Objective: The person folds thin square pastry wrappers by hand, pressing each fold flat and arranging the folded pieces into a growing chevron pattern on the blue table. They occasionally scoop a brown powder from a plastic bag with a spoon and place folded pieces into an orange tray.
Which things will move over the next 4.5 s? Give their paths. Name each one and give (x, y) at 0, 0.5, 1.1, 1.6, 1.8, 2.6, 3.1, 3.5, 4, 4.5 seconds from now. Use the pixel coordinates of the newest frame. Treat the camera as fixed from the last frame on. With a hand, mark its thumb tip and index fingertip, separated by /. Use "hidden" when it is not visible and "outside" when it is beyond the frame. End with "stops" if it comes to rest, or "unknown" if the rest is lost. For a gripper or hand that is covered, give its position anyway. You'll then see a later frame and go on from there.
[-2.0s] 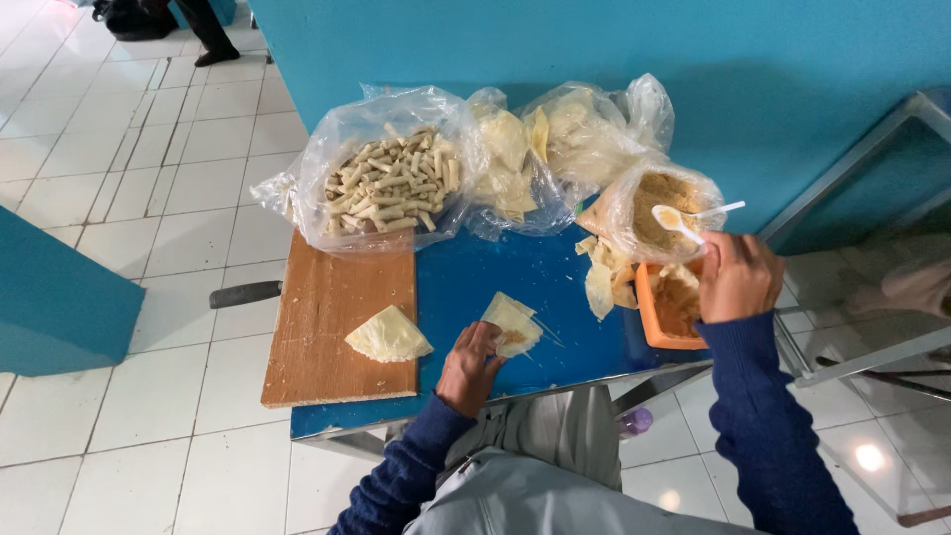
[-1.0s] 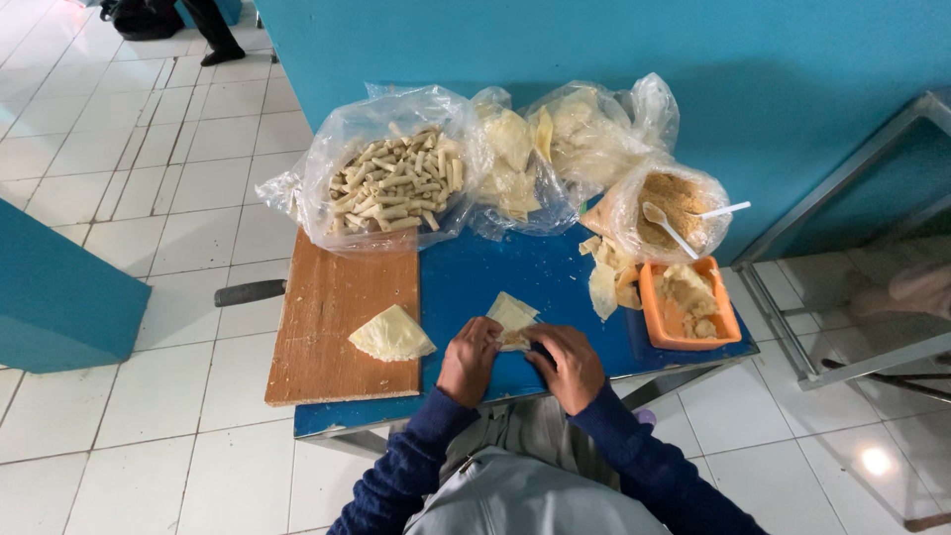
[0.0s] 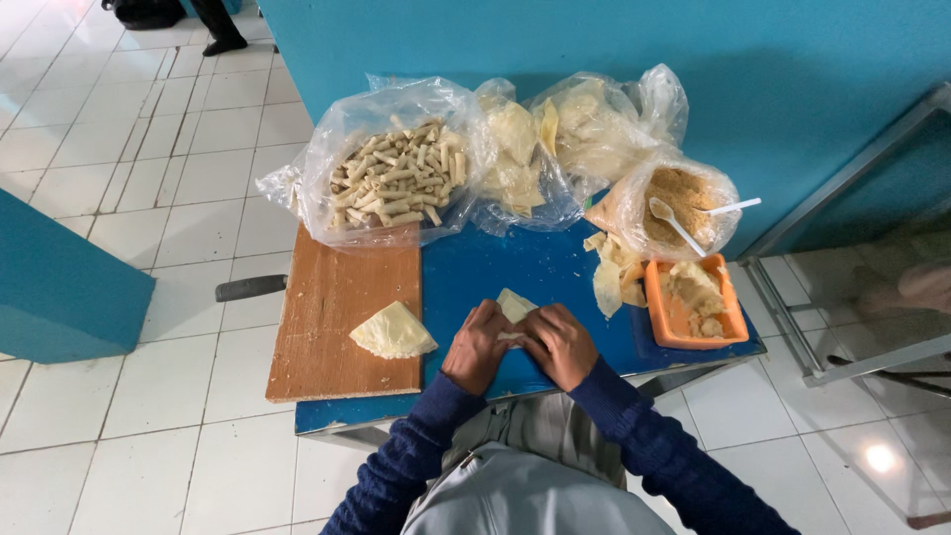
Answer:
thin pastry wrapper: (514, 317) (514, 313) (512, 317) (511, 307) (511, 300) (526, 288) (497, 276) (511, 302) hidden hidden
left hand: (513, 344)/(511, 330) (512, 331)/(507, 324) (508, 333)/(507, 320) (506, 349)/(504, 325) (500, 359)/(508, 332) (504, 359)/(512, 332) (497, 322)/(485, 296) (501, 307)/(503, 303) (506, 334)/(481, 306) (503, 321)/(495, 317)
right hand: (522, 336)/(523, 325) (518, 328)/(519, 323) (526, 325)/(520, 316) (540, 321)/(511, 295) (550, 309)/(511, 277) (525, 278)/(511, 248) (509, 268)/(490, 250) (533, 311)/(522, 291) (488, 167)/(475, 140) (693, 217)/(693, 211)

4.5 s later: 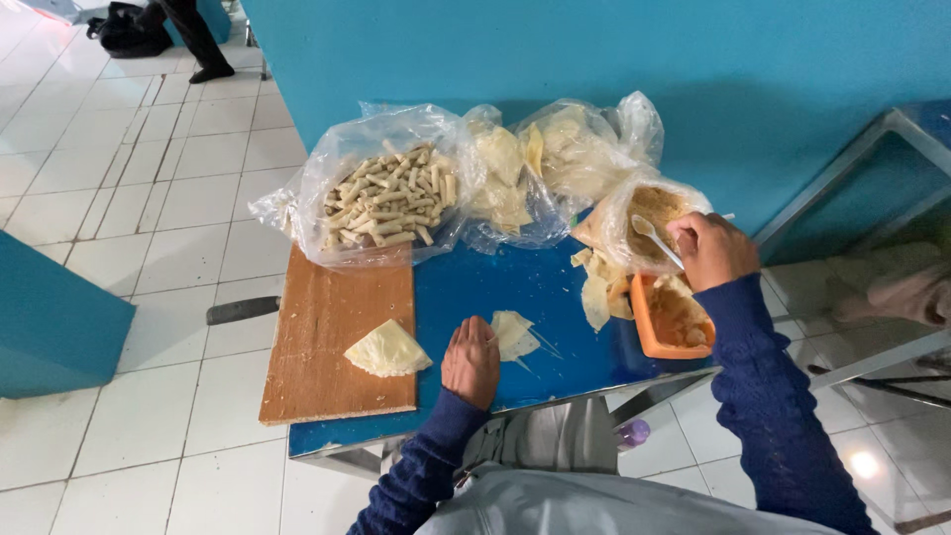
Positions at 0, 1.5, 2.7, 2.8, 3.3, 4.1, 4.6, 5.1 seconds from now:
white plastic spoon: (658, 241) (669, 252) (524, 372) (526, 373) (656, 268) (655, 236) stops
thin pastry wrapper: (511, 336) (511, 336) (511, 358) stops
left hand: (494, 338)/(486, 334) (485, 373)/(476, 341) (490, 373)/(482, 340) (491, 373)/(485, 341) (497, 390)/(495, 350) (496, 385)/(499, 353) stops
right hand: (673, 232)/(673, 226) (690, 253)/(693, 253) (565, 384)/(554, 373) (571, 384)/(560, 372) (686, 292)/(685, 286) (542, 370)/(546, 368) stops

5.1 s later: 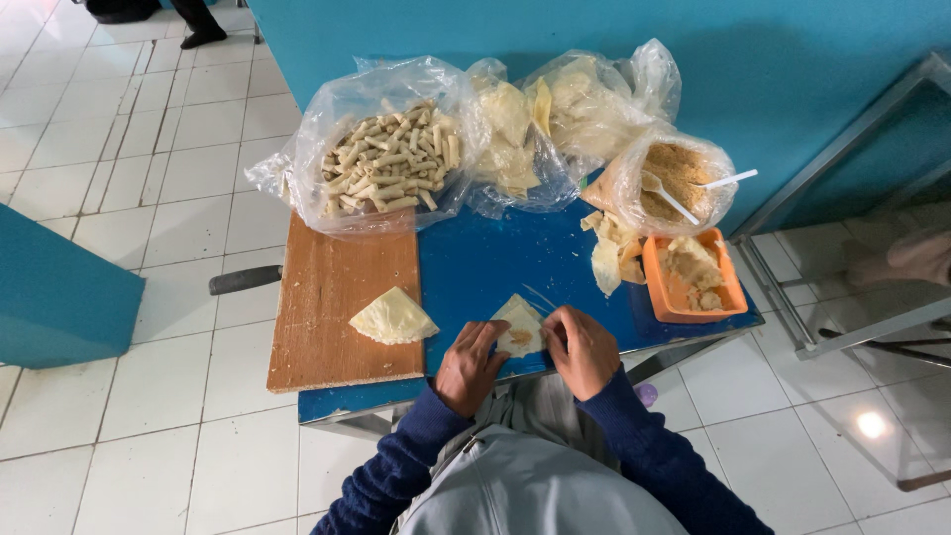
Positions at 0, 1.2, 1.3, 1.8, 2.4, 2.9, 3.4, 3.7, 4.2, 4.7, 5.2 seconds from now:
thin pastry wrapper: (519, 327) (517, 318) (518, 319) (516, 317) (517, 318) (513, 310) (515, 303) (524, 263) hidden hidden hidden
thin pastry wrapper: hidden hidden hidden hidden hidden (515, 324) (515, 324) (515, 324) (538, 305) (519, 321) (519, 321)
left hand: (505, 356)/(506, 325) (504, 328)/(506, 327) (505, 331)/(508, 328) (509, 330)/(508, 327) (506, 332)/(508, 320) (502, 333)/(490, 318) (505, 330)/(492, 324) (508, 328)/(498, 323) (538, 308)/(533, 290) (504, 319)/(508, 276) (504, 333)/(500, 279)
right hand: (548, 331)/(553, 328) (528, 331)/(523, 325) (524, 337)/(524, 328) (522, 329)/(523, 326) (528, 330)/(528, 321) (541, 322)/(523, 296) (529, 306)/(507, 278) (518, 262)/(510, 238) (652, 158)/(651, 138) (665, 199)/(676, 193) (679, 207)/(681, 211)

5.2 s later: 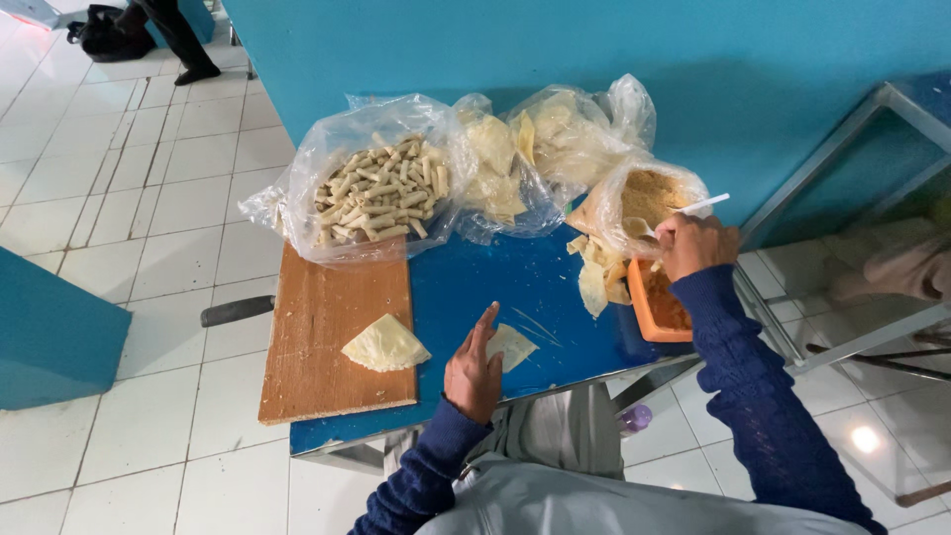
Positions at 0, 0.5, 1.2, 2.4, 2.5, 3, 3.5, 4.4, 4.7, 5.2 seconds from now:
white plastic spoon: (655, 233) (666, 229) (532, 344) (533, 342) (534, 343) (543, 325) (656, 224) stops
left hand: (497, 356)/(491, 303) (484, 361)/(468, 308) (482, 362)/(493, 331) (489, 356)/(488, 334) (489, 357)/(489, 333) (499, 367)/(494, 335) (498, 369)/(494, 340) (501, 370)/(495, 339) (507, 377)/(497, 344) (494, 345)/(495, 344)
right hand: (661, 229)/(664, 232) (679, 230)/(683, 229) (546, 339)/(549, 340) (546, 337)/(548, 339) (546, 337)/(548, 340) (563, 326)/(560, 322) (659, 218)/(661, 211) (532, 344)/(525, 336) (527, 361)/(519, 346) (520, 339)/(519, 334)

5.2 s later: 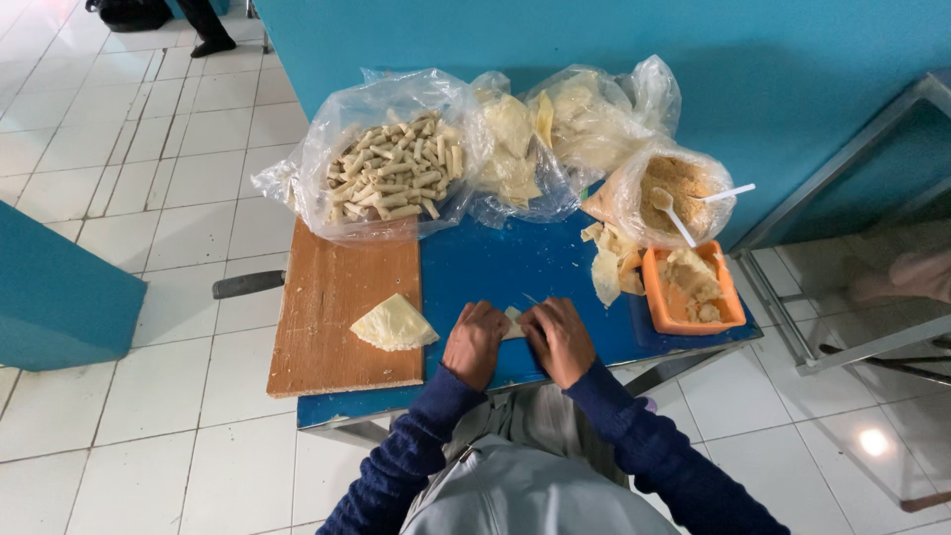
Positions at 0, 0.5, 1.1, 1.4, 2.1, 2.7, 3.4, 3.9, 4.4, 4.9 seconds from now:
thin pastry wrapper: (513, 324) (512, 323) (511, 321) (510, 319) (505, 305) (514, 299) (508, 330) (528, 351) (536, 352) (542, 347)
left hand: (501, 330)/(503, 330) (512, 337)/(507, 328) (501, 321)/(502, 320) (503, 324)/(504, 314) (493, 311)/(502, 293) (387, 325)/(366, 312) (483, 351)/(466, 305) (528, 355)/(530, 343) (535, 357)/(535, 342) (542, 354)/(540, 337)
right hand: (528, 326)/(527, 321) (519, 336)/(523, 327) (519, 330)/(523, 322) (529, 323)/(522, 313) (522, 314)/(516, 301) (524, 300)/(513, 302) (527, 326)/(512, 322) (644, 325)/(658, 291) (651, 344)/(682, 314) (606, 366)/(607, 325)

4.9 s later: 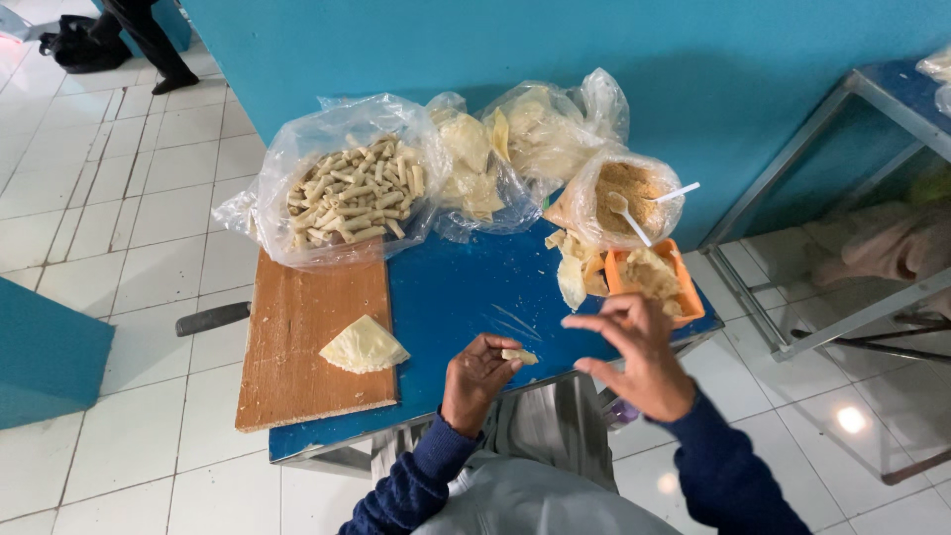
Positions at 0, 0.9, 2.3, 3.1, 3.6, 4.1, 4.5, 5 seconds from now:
fan-shaped stack of pastry wrappers: (364, 346) (364, 346) (375, 349) (479, 320) (475, 327) (469, 334) (468, 334) (470, 343)
thin pastry wrapper: hidden hidden hidden hidden (480, 311) (507, 292) (496, 269) (501, 270)
left hand: (519, 362)/(515, 345) (517, 366)/(513, 350) (366, 352)/(346, 342) (463, 322)/(463, 314) (481, 326)/(471, 314) (463, 328)/(461, 320) stops
right hand: (581, 368)/(577, 328) (532, 377)/(544, 351) (627, 323)/(639, 284) (501, 350)/(505, 325) (492, 330)/(491, 327) (520, 273)/(516, 277) (502, 283)/(488, 266) (481, 325)/(483, 320)

